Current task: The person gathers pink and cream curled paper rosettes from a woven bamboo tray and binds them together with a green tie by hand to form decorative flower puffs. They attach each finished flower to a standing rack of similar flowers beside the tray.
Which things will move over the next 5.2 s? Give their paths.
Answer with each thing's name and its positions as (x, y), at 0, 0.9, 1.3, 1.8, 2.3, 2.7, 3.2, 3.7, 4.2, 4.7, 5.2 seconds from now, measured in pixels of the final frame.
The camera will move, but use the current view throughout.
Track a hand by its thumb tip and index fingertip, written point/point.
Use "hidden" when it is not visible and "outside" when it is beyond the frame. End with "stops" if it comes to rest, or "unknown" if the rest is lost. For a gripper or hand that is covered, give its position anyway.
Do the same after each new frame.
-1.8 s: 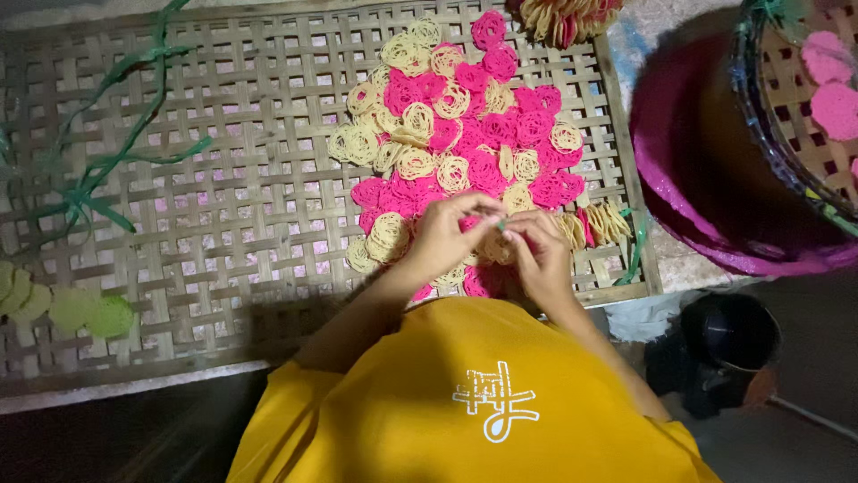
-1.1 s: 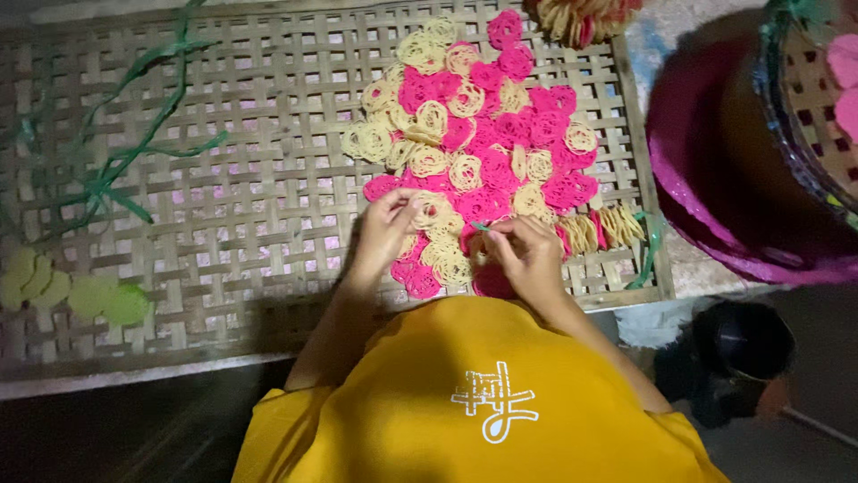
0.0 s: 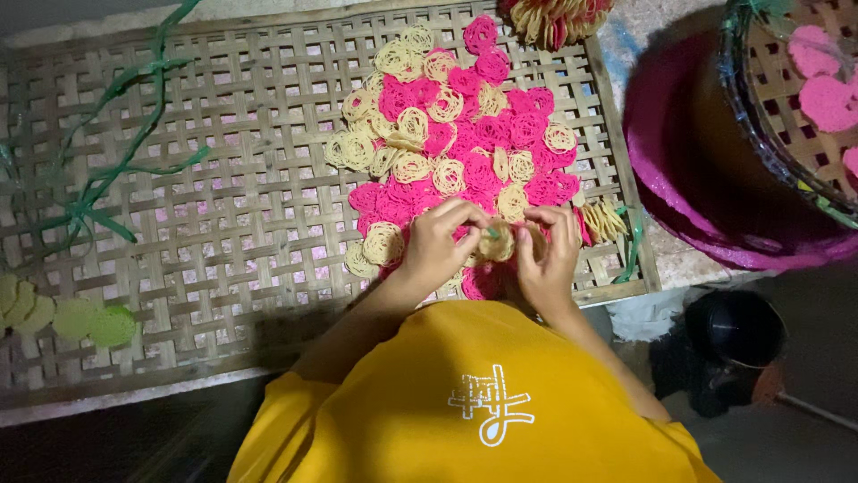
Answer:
string of rosettes on a green tie: (582, 225) (565, 229) stops
cream rosette: (449, 176) (450, 189) (461, 205) (478, 226) hidden hidden hidden hidden hidden hidden hidden
cream rosette: (412, 166) (412, 166) (412, 166) (412, 166) (412, 166) (410, 163) (461, 204) (478, 223) hidden hidden hidden
cream rosette: (383, 161) (383, 161) (383, 161) (383, 161) (383, 161) (383, 161) (383, 161) (383, 161) (383, 161) (393, 167) (461, 209)
left hand: (476, 226)/(480, 224) (446, 188)/(446, 169) (455, 211)/(460, 189) (470, 223)/(481, 209) (489, 223)/(495, 216) (410, 165)/(407, 165) (451, 205)/(455, 192) (471, 218)/(485, 203) (487, 217)/(492, 199) (388, 178)/(389, 164) (454, 215)/(453, 194)
right hand: (522, 225)/(531, 212) (489, 218)/(492, 222) (483, 220)/(490, 222) (488, 224)/(492, 224) (500, 232)/(500, 224) (504, 229)/(503, 228) (489, 223)/(491, 225) (483, 226)/(491, 229) (497, 230)/(498, 225) (486, 229)/(486, 226) (481, 222)/(486, 221)

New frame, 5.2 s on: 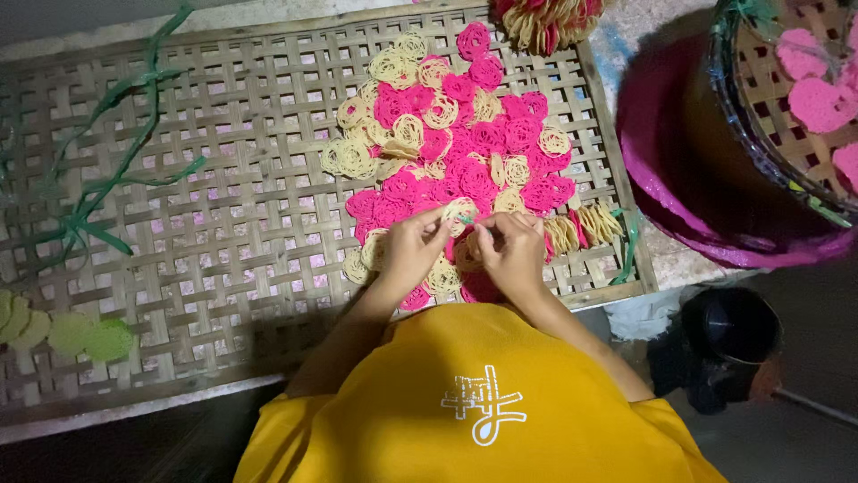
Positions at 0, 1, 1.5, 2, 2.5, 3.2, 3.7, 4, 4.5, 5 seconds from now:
cream rosette: (390, 165) (393, 161) (439, 202) (455, 214) (471, 223) hidden hidden hidden hidden hidden
pink rosette: hidden hidden (400, 183) (400, 183) (400, 183) (400, 183) (427, 194) (447, 210) (450, 210) (454, 211)
left hand: (451, 221)/(449, 200) (417, 179)/(407, 148) (428, 199)/(436, 189) (442, 221)/(444, 207) (459, 231)/(467, 213) (451, 210)/(451, 183) (413, 191)/(411, 181) (434, 203)/(437, 191) (441, 207)/(443, 192) (441, 214)/(447, 194)
right hand: (478, 228)/(483, 226) (499, 236)/(497, 232) (479, 230)/(484, 231) (478, 227)/(484, 227) (478, 229)/(484, 229) (494, 237)/(492, 235) (476, 233)/(478, 232) (474, 228)/(477, 228) stops

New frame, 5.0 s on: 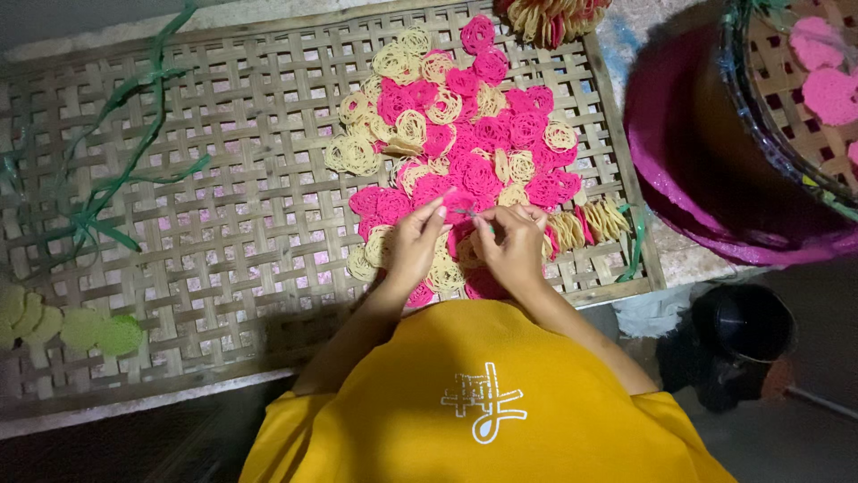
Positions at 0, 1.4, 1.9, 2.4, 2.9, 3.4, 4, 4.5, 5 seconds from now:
pink rosette: (457, 207) (454, 211) (463, 216) (480, 224) (486, 238) (492, 236) hidden hidden hidden
pink rosette: hidden (431, 191) (431, 191) (431, 191) (431, 191) (430, 195) (447, 200) (458, 210) (463, 224)
left hand: (444, 210)/(451, 190) (446, 217)/(448, 199) (454, 221)/(466, 205) (469, 222)/(476, 217) (472, 228)/(484, 218) (426, 200)/(423, 181) (439, 205)/(433, 199) (449, 223)/(446, 211) (458, 219)/(463, 213)
right hand: (476, 220)/(480, 221) (471, 223)/(474, 227) (473, 220)/(477, 222) (504, 215)/(507, 200) (491, 238)/(493, 218) (502, 219)/(501, 216) (469, 223)/(471, 222) (469, 219)/(474, 221) (470, 225)/(478, 225)

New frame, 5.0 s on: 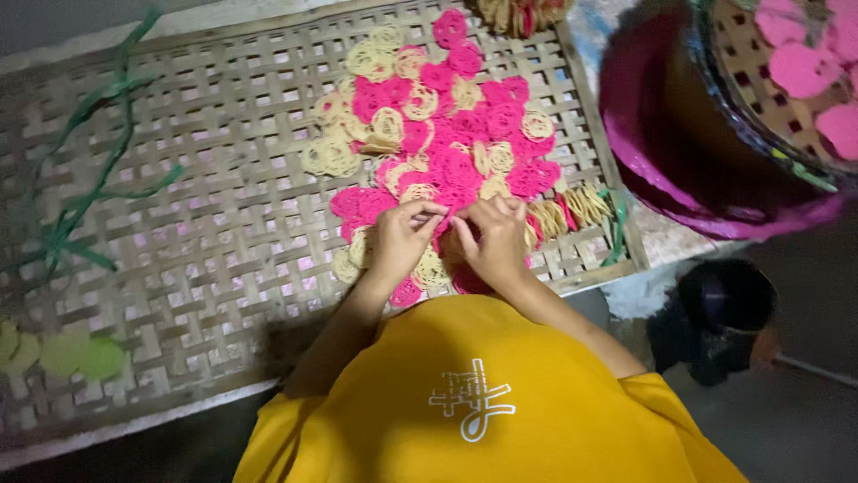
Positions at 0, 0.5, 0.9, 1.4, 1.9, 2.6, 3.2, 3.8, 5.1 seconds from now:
string of rosettes on a green tie: (547, 219) (563, 215) (559, 222) (546, 223) (584, 213) (562, 222) (553, 217) stops
pink rosette: (446, 220) (476, 235) hidden hidden hidden hidden hidden hidden hidden
cream rosette: hidden hidden hidden hidden hidden (500, 230) (451, 223) (414, 219) (484, 250)
left hand: (441, 216)/(446, 208) (462, 229)/(470, 221) (457, 250)/(468, 224) (466, 240)/(478, 231) (589, 190)/(605, 182) (481, 263)/(470, 246) (439, 254)/(440, 265) (408, 218)/(409, 215) (470, 244)/(473, 234)
right hand: (453, 220)/(461, 220) (478, 240)/(478, 224) (458, 253)/(460, 244) (605, 205)/(630, 174) (633, 201)/(625, 220) (632, 162)/(651, 150) (457, 256)/(452, 251) (460, 230)/(461, 227) (488, 250)/(487, 225)

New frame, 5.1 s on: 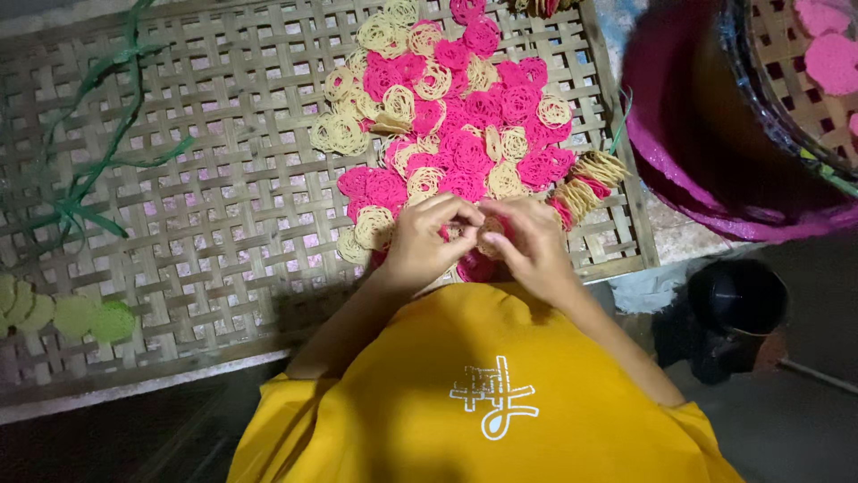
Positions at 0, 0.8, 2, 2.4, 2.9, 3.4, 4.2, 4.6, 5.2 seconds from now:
cream rosette: (425, 182) (442, 180) (478, 230) hidden hidden hidden hidden hidden hidden
cream rosette: hidden hidden hidden (416, 204) (429, 196) (447, 201) (448, 203) (454, 206) (468, 219)
left hand: (473, 230)/(477, 221) (427, 182)/(426, 179) (468, 207)/(478, 196) (416, 206)/(406, 184) (418, 189)/(415, 187) (439, 200)/(435, 195) (443, 202)/(437, 196) (444, 210)/(451, 194) (457, 214)/(460, 207)
right hand: (493, 238)/(492, 213) (470, 208)/(468, 215) (487, 222)/(486, 217) (493, 213)/(488, 214) (460, 214)/(461, 215) (459, 212)/(466, 212) (460, 216)/(460, 207) (467, 217)/(466, 209) (490, 215)/(492, 190)

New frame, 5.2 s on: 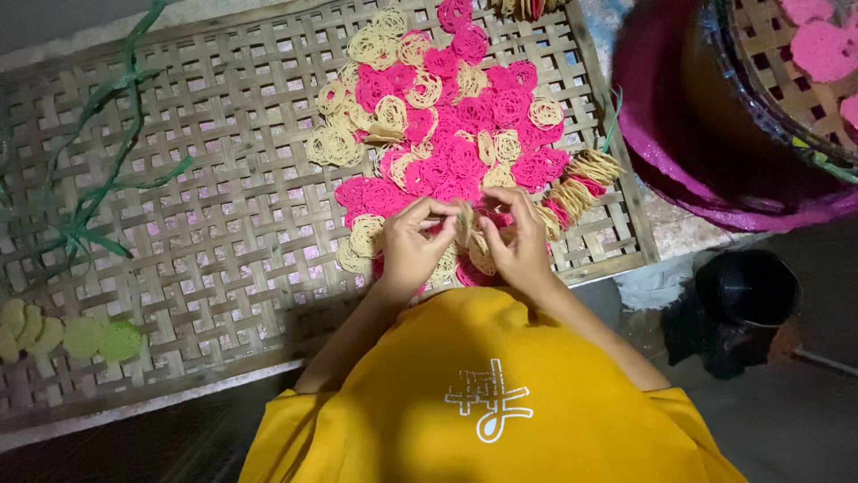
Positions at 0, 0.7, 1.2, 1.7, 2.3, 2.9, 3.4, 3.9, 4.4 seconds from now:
cream rosette: (464, 224) (473, 228) (484, 235) (479, 242) hidden hidden hidden hidden hidden
left hand: (452, 219)/(455, 212) (463, 218)/(464, 211) (469, 214)/(470, 207) (474, 214)/(474, 207) (481, 246)/(476, 236) (473, 247)/(466, 242) (477, 249)/(482, 234) (474, 238)/(474, 218) (477, 243)/(456, 217)
right hand: (485, 219)/(485, 194) (483, 238)/(487, 215) (498, 249)/(495, 226) (492, 248)/(490, 232) (493, 244)/(491, 235) (488, 249)/(487, 232) (481, 237)/(477, 234) (475, 238)/(473, 224) (484, 237)/(483, 231)

